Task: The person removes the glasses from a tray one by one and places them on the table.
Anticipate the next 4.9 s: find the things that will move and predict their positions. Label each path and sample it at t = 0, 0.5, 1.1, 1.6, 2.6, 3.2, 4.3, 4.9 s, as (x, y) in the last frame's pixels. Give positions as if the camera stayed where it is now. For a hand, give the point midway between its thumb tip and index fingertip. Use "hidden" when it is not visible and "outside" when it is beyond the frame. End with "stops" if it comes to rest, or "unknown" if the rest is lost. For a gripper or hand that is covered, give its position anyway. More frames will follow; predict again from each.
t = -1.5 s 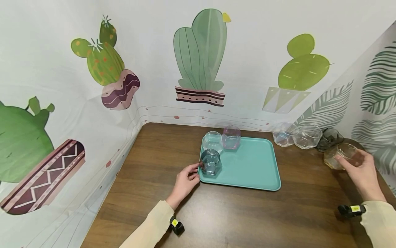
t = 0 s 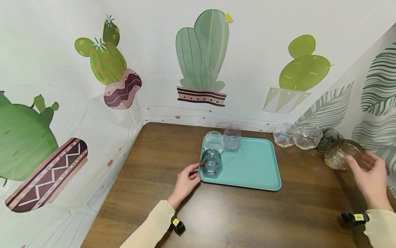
right hand: (361, 155) (367, 154) (340, 155) (315, 156) (269, 156) (252, 154) (221, 158) (214, 159)

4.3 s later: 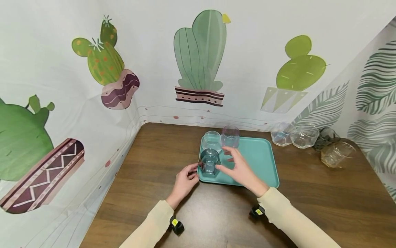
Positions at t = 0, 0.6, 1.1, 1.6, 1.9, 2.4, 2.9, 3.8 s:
smoky gray glass: (209, 162) (210, 162) (211, 162) (218, 164) (224, 165) (238, 164) (255, 159) (294, 154)
right hand: (220, 157) (212, 159) (212, 159) (218, 161) (225, 162) (240, 162) (260, 157) (301, 152)

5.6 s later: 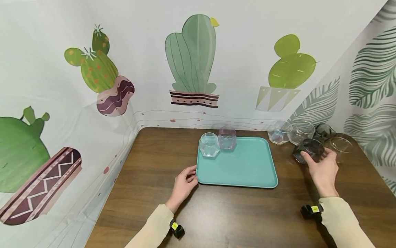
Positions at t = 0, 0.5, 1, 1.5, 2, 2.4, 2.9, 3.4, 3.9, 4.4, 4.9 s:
pink glass: (227, 138) (227, 138) (227, 138) (227, 138) (227, 138) (227, 138) (227, 138) (228, 138) (228, 138) (232, 140) (239, 147)
right hand: (316, 151) (317, 150) (319, 149) (304, 144) (272, 148) (250, 147) (237, 139) (231, 135) (229, 135) (233, 138) (241, 144)

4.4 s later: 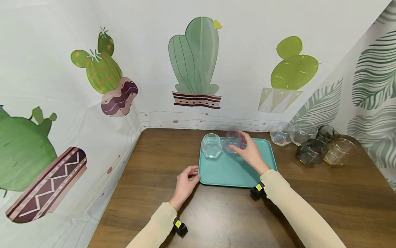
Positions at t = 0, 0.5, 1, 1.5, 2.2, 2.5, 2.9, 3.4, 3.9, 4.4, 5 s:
pink glass: (235, 141) (241, 147) (252, 153) (271, 160) (312, 166) (332, 169) (353, 174) (358, 177) (355, 175) (353, 174) (353, 173)
right hand: (235, 139) (243, 144) (253, 150) (274, 158) (317, 165) (338, 168) (358, 172) (364, 174) (364, 173) (362, 172) (361, 171)

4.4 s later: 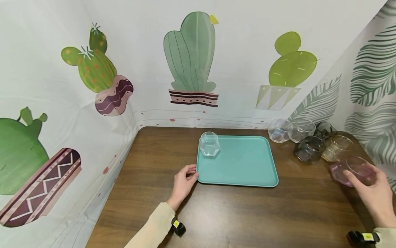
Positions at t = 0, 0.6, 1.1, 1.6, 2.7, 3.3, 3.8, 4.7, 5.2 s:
right hand: (359, 169) (359, 168) (383, 163) (355, 155) (281, 144) (259, 142) (237, 141) (212, 140) (212, 141)

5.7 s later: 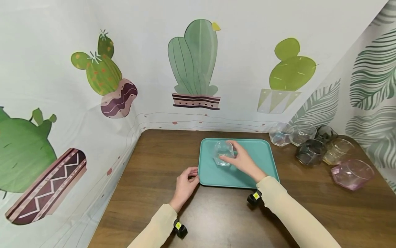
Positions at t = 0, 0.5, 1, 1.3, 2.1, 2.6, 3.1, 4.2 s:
clear faceted glass: (223, 153) (241, 160) (263, 163) (277, 165) (318, 171) (327, 174) (324, 173) hidden
right hand: (224, 149) (242, 156) (266, 159) (282, 161) (324, 169) (332, 171) (330, 172) unknown

